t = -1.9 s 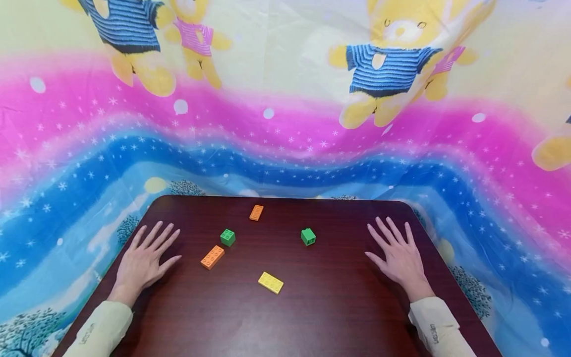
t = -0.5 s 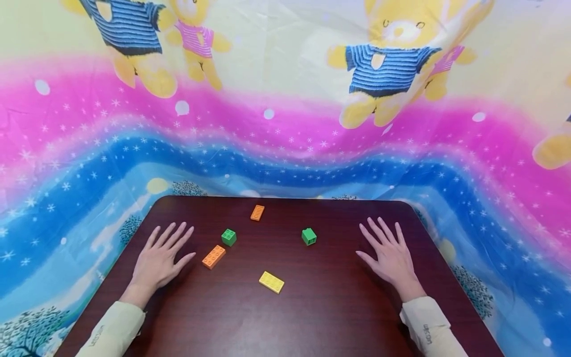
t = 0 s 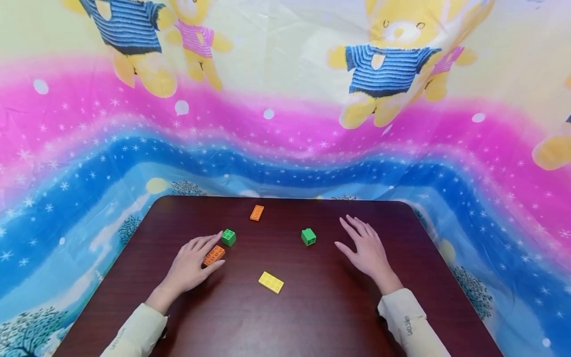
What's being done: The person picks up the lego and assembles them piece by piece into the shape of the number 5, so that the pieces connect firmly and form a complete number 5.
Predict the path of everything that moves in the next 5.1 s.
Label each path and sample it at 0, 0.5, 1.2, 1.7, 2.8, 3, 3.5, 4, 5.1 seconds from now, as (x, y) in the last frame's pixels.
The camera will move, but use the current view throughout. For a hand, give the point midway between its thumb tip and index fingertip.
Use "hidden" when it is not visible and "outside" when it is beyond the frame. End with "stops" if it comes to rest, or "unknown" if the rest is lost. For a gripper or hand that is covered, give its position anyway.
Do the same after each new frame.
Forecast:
left hand: (225, 249) (259, 259) (271, 274) (270, 282) stops
right hand: (341, 232) (319, 228) (311, 231) stops

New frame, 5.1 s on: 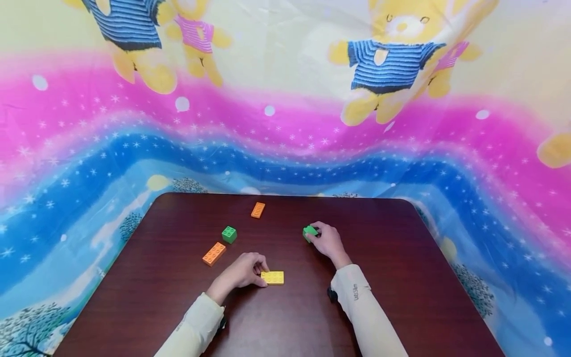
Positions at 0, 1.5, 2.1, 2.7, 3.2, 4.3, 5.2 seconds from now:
green square lego brick: (309, 233) (293, 247) (286, 257) (280, 267) (279, 270) stops
right hand: (311, 231) (296, 247) (288, 258) (283, 268) (282, 271) stops

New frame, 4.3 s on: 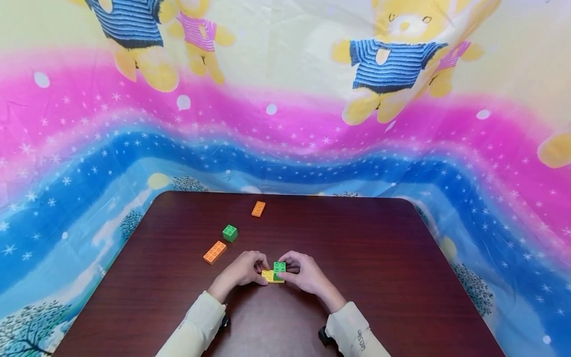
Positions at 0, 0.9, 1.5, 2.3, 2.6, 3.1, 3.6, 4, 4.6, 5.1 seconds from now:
left hand: (270, 279) (270, 279) (270, 280) (270, 279) (270, 279) (271, 280) (271, 279) (270, 279) (271, 278) (259, 257)

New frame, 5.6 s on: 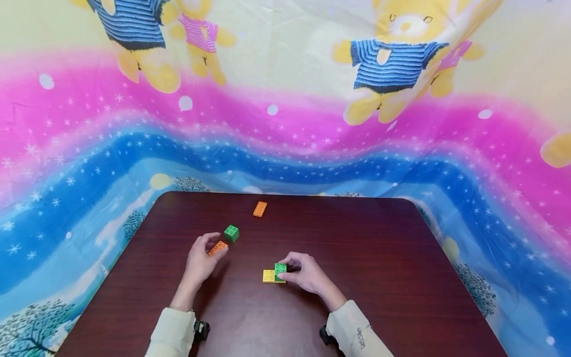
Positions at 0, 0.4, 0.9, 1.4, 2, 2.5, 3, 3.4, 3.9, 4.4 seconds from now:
thick orange rectangular lego brick: (217, 249) (217, 251) (218, 252) (218, 252) (220, 251) (226, 248) (231, 247) (238, 247) (247, 248) (257, 256)
left hand: (225, 243) (216, 250) (218, 254) (219, 254) (221, 253) (226, 251) (231, 249) (238, 249) (246, 251) (256, 259)

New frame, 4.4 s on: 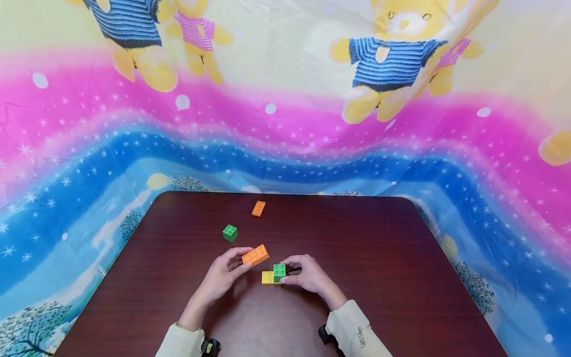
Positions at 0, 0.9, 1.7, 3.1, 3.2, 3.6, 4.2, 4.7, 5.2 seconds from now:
thick orange rectangular lego brick: (255, 256) (270, 266) stops
left hand: (255, 259) (270, 267) stops

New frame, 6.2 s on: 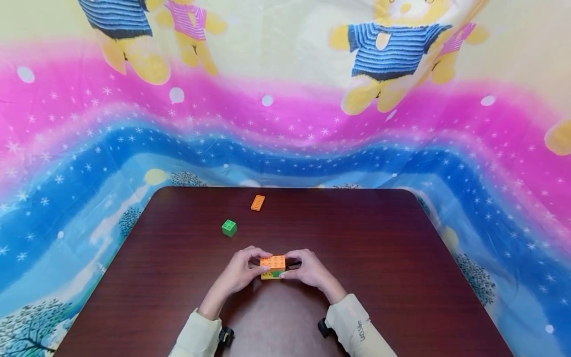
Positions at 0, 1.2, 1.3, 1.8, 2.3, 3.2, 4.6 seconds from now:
left hand: (274, 264) (273, 264) (273, 264) (273, 263) (273, 263) (262, 247) (231, 226)

